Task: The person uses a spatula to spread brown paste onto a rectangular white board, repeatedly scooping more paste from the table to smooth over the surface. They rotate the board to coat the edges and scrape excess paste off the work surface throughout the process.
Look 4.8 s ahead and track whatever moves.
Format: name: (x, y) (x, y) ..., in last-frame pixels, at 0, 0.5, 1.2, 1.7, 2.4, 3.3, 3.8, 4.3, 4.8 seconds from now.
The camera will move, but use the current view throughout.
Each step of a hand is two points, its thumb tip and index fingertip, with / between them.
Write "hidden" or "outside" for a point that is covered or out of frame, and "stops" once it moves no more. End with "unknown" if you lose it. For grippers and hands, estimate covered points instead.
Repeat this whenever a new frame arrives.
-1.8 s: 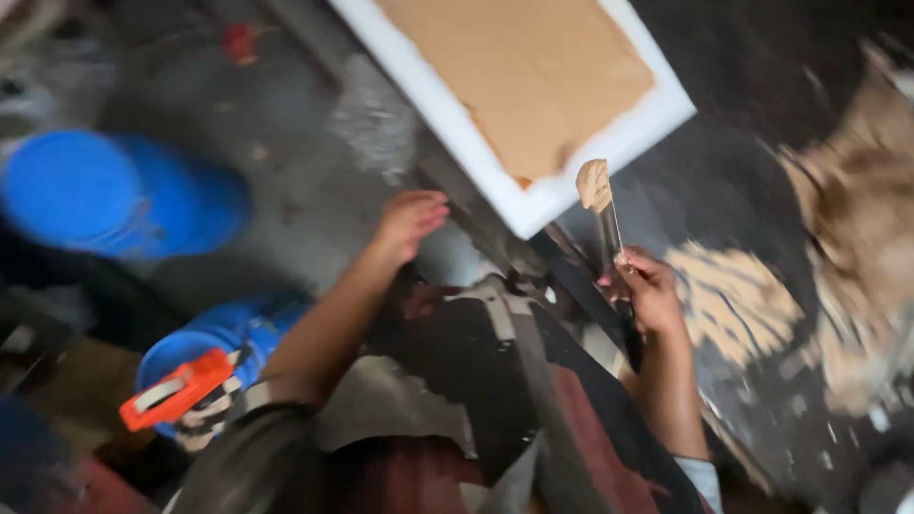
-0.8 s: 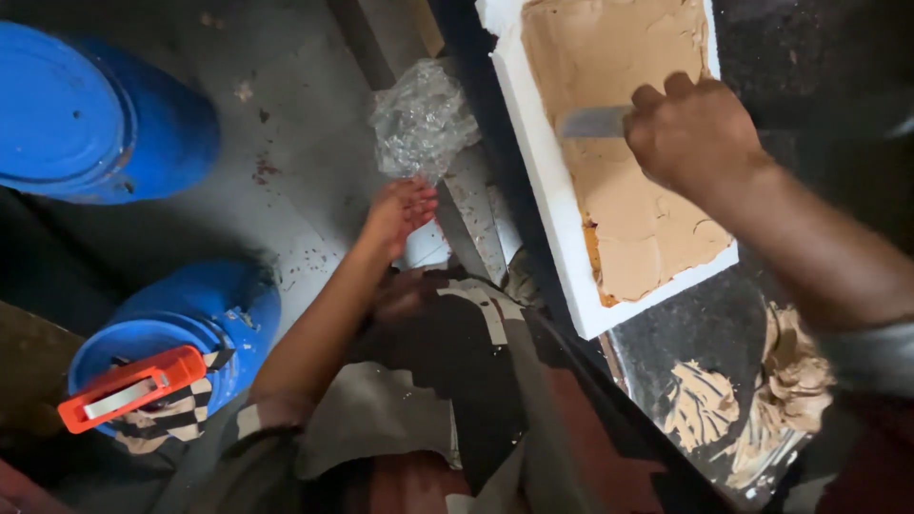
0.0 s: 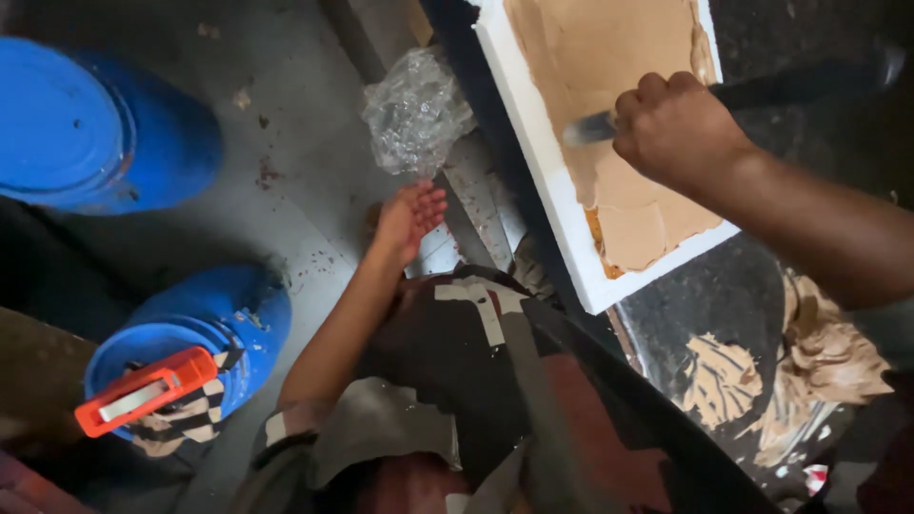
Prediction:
metal spatula with black handle: (693, 107) (785, 123) (759, 406) (697, 332) (684, 233) (673, 158) (625, 70) (575, 31) (681, 218)
left hand: (420, 184)/(430, 186) (495, 211)/(499, 211) (568, 245)/(568, 235) (559, 241)/(556, 237) (423, 209)/(436, 210) (381, 227)/(398, 223) (373, 225)/(390, 222) (391, 219)/(409, 217) (445, 217)/(457, 214)
right hand: (655, 143)/(656, 137) (763, 140)/(766, 107) (760, 412)/(767, 404) (704, 345)/(697, 327) (663, 246)/(650, 236) (629, 204)/(620, 203) (601, 80)/(616, 62) (591, 37)/(595, 33) (631, 251)/(636, 251)

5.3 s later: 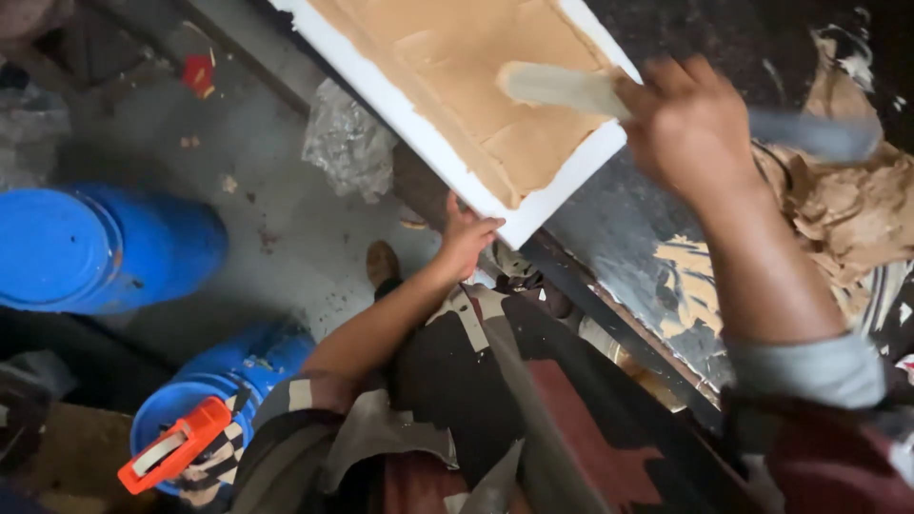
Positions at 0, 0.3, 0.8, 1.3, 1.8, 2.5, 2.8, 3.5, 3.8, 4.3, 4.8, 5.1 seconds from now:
metal spatula with black handle: (657, 106) (697, 192) (845, 273) (723, 343) (802, 388) (817, 385) (758, 351) (708, 318) (712, 326) (759, 374) (802, 351) (732, 382)
rectangular white board coated in brown paste: (464, 79) (480, 42) (500, 95) (545, 50) (568, 58) (559, 31) (550, 40) (541, 36) (600, 43) (533, 49) stops
left hand: (497, 226)/(461, 190) (497, 204)/(441, 156) (395, 237)/(386, 172) (406, 192)/(409, 161) (500, 237)/(500, 227) (496, 209)/(485, 189) (464, 201)/(452, 173) (442, 202)/(384, 167) (465, 190)/(415, 145) (464, 198)/(469, 201) (489, 248)/(494, 248) (521, 259)/(528, 267)
right hand: (635, 117)/(624, 86) (693, 214)/(712, 179) (878, 248)/(854, 226) (713, 357)/(747, 341) (782, 382)/(803, 393) (815, 415)/(815, 411) (737, 377)/(745, 372) (692, 349)/(703, 318) (702, 347)/(704, 344) (730, 378)/(763, 358) (771, 360)/(790, 356) (734, 387)/(743, 352)

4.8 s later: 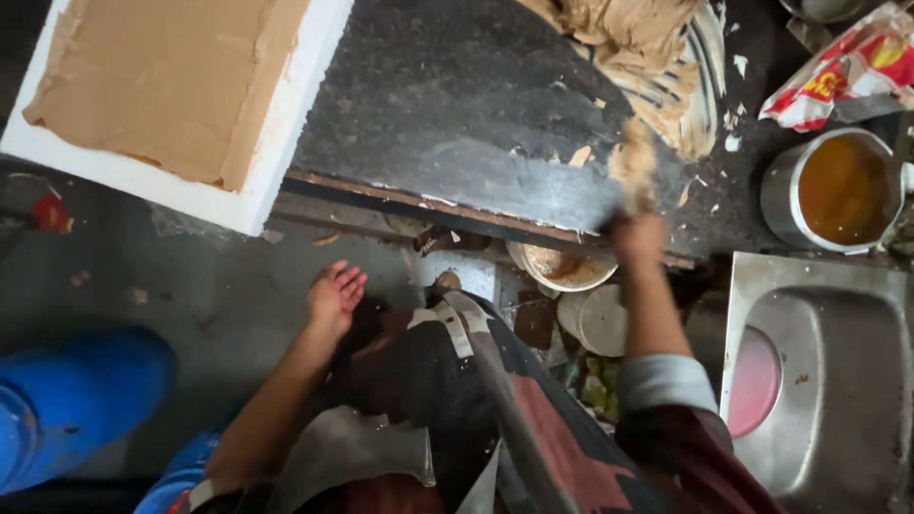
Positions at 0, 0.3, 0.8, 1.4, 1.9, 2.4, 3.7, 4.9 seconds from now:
metal spatula with black handle: (637, 193) (575, 260) (525, 232) (590, 243) (430, 208) (137, 201) outside (631, 224)
left hand: (333, 267)/(346, 263) (359, 262)/(379, 263) (367, 265)/(379, 267) (357, 264)/(368, 265) (303, 280)/(317, 275) (205, 340)/(221, 330) (98, 395)/(121, 378) (277, 273)/(292, 268)
right hand: (617, 217)/(633, 202) (577, 264)/(571, 228) (532, 249)/(522, 221) (586, 258)/(587, 254) (443, 227)/(437, 221) (161, 211)/(150, 197) outside (616, 231)/(630, 221)

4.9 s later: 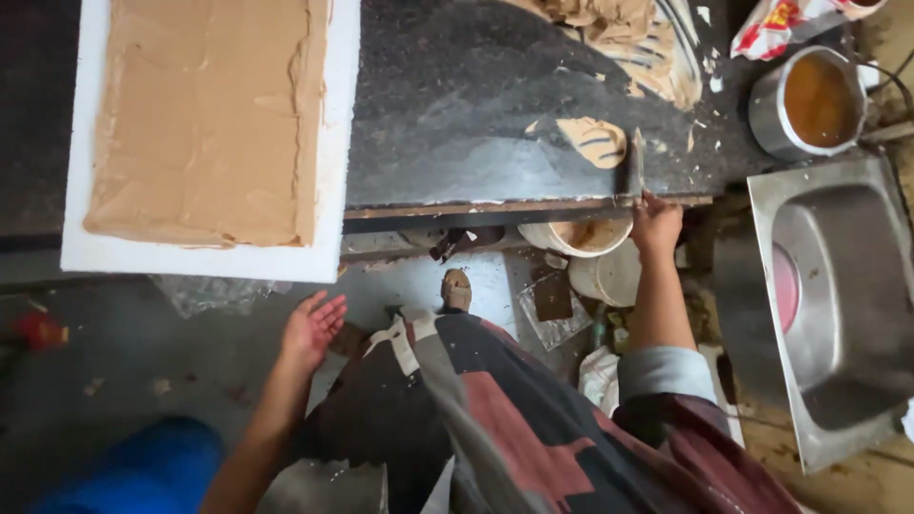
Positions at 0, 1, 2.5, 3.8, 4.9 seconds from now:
metal spatula with black handle: (641, 188) (274, 259) (101, 296) (90, 241) (13, 267)
left hand: (315, 299)/(324, 292) (279, 372)/(288, 360) (195, 454)/(208, 438) (200, 452)/(212, 438) (205, 445)/(218, 432)
right hand: (629, 197)/(639, 186) (306, 267)/(287, 257) (125, 336)/(130, 321) (102, 278)/(104, 267) (30, 315)/(39, 300)

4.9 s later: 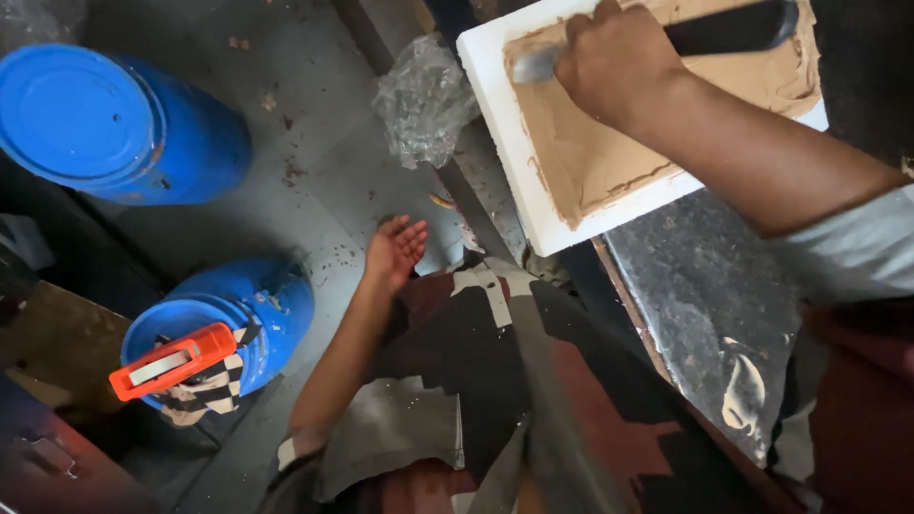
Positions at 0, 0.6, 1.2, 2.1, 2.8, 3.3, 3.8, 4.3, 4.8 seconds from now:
metal spatula with black handle: (643, 43) (673, 100) (821, 194) (691, 17) outside outside (772, 167) (765, 420) (747, 367)
rectangular white board coated in brown paste: (650, 100) (650, 100) (669, 82) (680, 47) (680, 47) (680, 47) (680, 47) (798, 133) (779, 119)
left hand: (397, 219)/(406, 219) (479, 216)/(469, 192) (555, 227)/(507, 159) (460, 102)/(446, 73) (385, 170)/(378, 157) (384, 167)/(384, 160) (431, 106)/(425, 93) (614, 178)/(613, 173) (634, 168)/(632, 159)
right hand: (591, 76)/(596, 69) (622, 144)/(632, 128) (793, 201)/(807, 171) (655, 36)/(651, 31) (646, 30)/(645, 27) (664, 31)/(662, 24) (760, 207)/(775, 171) (763, 421)/(785, 415) (758, 375)/(758, 379)

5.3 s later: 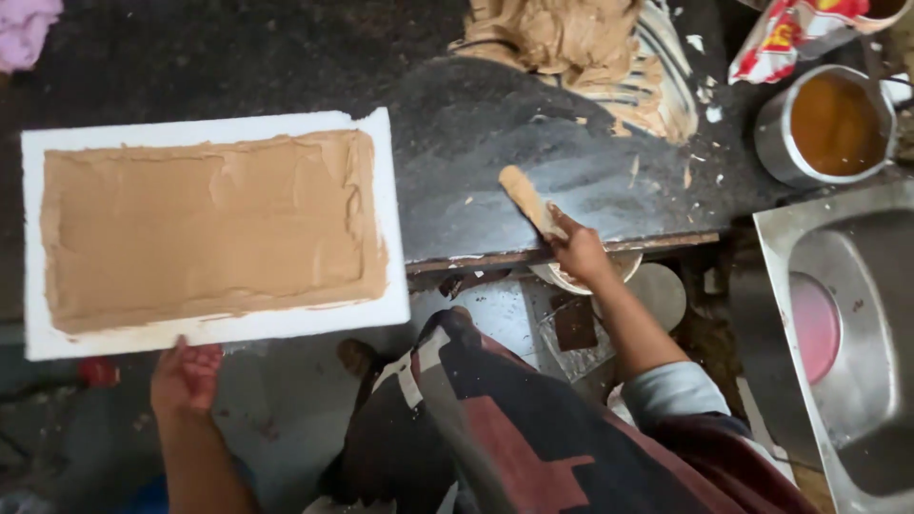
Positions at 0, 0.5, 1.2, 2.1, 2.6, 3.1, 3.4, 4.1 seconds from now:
metal spatula with black handle: (551, 231) (600, 166) (595, 183) (521, 238) (611, 229) (454, 250) (634, 237) (541, 230)
rectangular white board coated in brown paste: (214, 231) (184, 223) stops
left hand: (181, 336)/(193, 336) (245, 361)/(264, 349) (309, 341)/(303, 333) (313, 344)/(312, 322) (329, 331)/(324, 305) (343, 330)/(339, 307) (300, 342)/(294, 320) (318, 349)/(322, 341)
right hand: (573, 241)/(579, 219) (605, 179)/(612, 163) (596, 200)/(601, 169) (523, 257)/(531, 245) (599, 244)/(608, 237) (474, 267)/(480, 238) (607, 230)/(612, 229) (545, 269)/(551, 250)

